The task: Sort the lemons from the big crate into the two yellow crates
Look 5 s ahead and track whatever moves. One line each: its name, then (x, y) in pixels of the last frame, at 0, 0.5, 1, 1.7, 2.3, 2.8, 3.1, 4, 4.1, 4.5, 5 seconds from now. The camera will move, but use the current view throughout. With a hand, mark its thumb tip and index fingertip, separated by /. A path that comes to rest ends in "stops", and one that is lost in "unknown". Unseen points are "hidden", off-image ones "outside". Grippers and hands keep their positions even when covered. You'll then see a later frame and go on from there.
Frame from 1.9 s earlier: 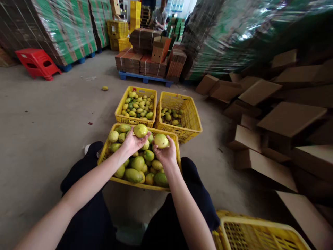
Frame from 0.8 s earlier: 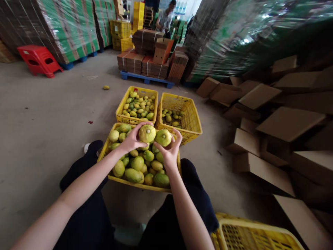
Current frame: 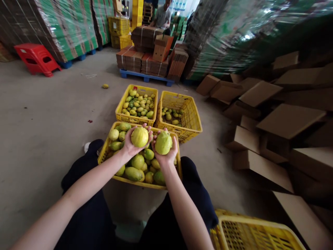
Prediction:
round yellow lemon: (139, 137) (141, 131) (147, 127) (140, 135) (138, 136) (138, 136) (139, 137) (128, 132) (125, 131) (120, 128) (140, 157)
light green lemon: (163, 143) (160, 138) (167, 134) (161, 140) (163, 141) (160, 141) (159, 141) (144, 143) hidden hidden hidden
left hand: (138, 126)/(145, 122) (136, 127)/(143, 124) (148, 126)/(143, 118) (137, 123)/(146, 124) (135, 126)/(144, 120) (136, 127)/(144, 121) (137, 128)/(145, 122) (123, 126)/(125, 123) (120, 125)/(121, 123) (115, 122)/(116, 122) (141, 146)/(140, 145)
right hand: (172, 135)/(163, 130) (167, 133)/(159, 132) (168, 133)/(171, 129) (167, 134)/(161, 129) (169, 134)/(166, 127) (166, 135)/(164, 127) (165, 135)/(163, 128) (149, 131)/(151, 138) unknown

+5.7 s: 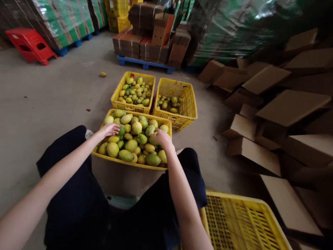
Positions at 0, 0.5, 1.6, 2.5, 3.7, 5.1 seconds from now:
large bumpy yellow-green lemon: (150, 130) (137, 127) (157, 119) (145, 122) (136, 124) (136, 129)
small oval yellow lemon: hidden hidden (134, 131) (125, 121) (124, 122) (121, 127)
right hand: (150, 134)/(156, 133) (134, 133)/(141, 126) (163, 119)/(155, 114) (150, 115)/(146, 117) (129, 133)/(135, 122) (128, 138)/(136, 120)

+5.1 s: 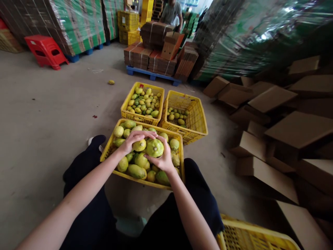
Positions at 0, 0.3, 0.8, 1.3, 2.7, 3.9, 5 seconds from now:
large bumpy yellow-green lemon: (155, 147) (155, 142) (163, 145) (171, 135) (165, 146) (161, 146) (172, 141)
small oval yellow lemon: (139, 144) (141, 139) (143, 137) (151, 131) (141, 139) (142, 138) hidden
left hand: (145, 136)/(150, 141) (139, 129)/(143, 130) (140, 133)/(146, 131) (156, 139)/(150, 126) (140, 127)/(147, 126) (140, 133)/(145, 132) (144, 124)/(144, 125)
right hand: (144, 156)/(153, 137) (158, 137)/(156, 135) (171, 137)/(166, 140) (167, 138)/(175, 131) (174, 138)/(165, 135) (167, 141)/(165, 140) (185, 139)/(183, 137)

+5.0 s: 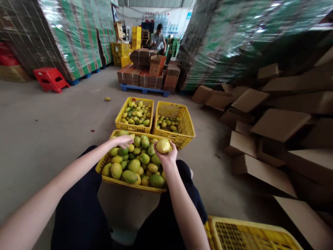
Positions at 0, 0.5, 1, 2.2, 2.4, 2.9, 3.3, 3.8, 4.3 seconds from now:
large bumpy yellow-green lemon: (163, 146) (147, 156) (170, 122) (163, 117) stops
dark green lemon: hidden hidden hidden (132, 145) (142, 145) (174, 142) (173, 141) (170, 142) (167, 143)
pale yellow-green oval lemon: (130, 139) (130, 139) (130, 139) (130, 139) (130, 139) (130, 139) (130, 139) (130, 139) (122, 142)
left hand: (133, 131)/(133, 132) (129, 151)/(130, 148) (129, 157)/(131, 152) (133, 148)/(133, 138) (132, 139)/(134, 137) (127, 147)/(128, 142) (130, 149)/(133, 137) (134, 141)/(132, 138) (132, 142)/(132, 142)
right hand: (168, 141)/(166, 140) (146, 148)/(146, 149) (172, 116)/(168, 117) (136, 142)/(134, 139) (143, 137)/(140, 139) (181, 138)/(171, 135) (180, 138)/(170, 135) (176, 138)/(168, 136) (174, 138)/(166, 138)

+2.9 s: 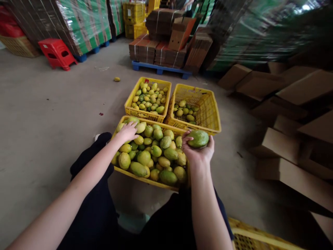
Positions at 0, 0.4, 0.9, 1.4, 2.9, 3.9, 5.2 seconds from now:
dark green lemon: (198, 139) (196, 138) (191, 138) (187, 138) (172, 129) (163, 137) (169, 136)
pale yellow-green oval lemon: (141, 127) (141, 127) (141, 127) (131, 130) (153, 128) (145, 128) (151, 129)
left hand: (137, 137)/(138, 131) (140, 139)/(144, 126) (145, 131)/(143, 126) (142, 131)/(143, 132) (153, 137)/(152, 126) (150, 124)/(149, 120) (147, 123)/(156, 126)
right hand: (209, 135)/(195, 129) (208, 134)/(193, 129) (201, 133)/(190, 130) (197, 134)/(187, 132) (163, 134)/(176, 125) (157, 138)/(169, 133) (175, 129)/(166, 131)

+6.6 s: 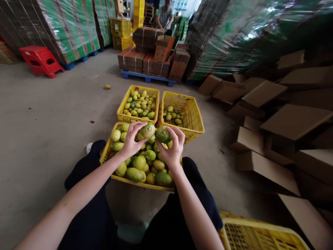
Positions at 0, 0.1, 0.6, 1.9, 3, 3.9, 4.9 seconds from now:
dark green lemon: (163, 135) (164, 133) (159, 136) (157, 144) stops
pale yellow-green oval lemon: (147, 131) (148, 130) (144, 137) (138, 139) (140, 138) stops
left hand: (149, 137)/(143, 125) (149, 138)/(144, 123) (140, 127)/(146, 127) stops
right hand: (158, 139)/(166, 128) (158, 139)/(170, 127) (161, 132)/(159, 131) (163, 132)/(156, 136) (165, 134)/(162, 131) stops

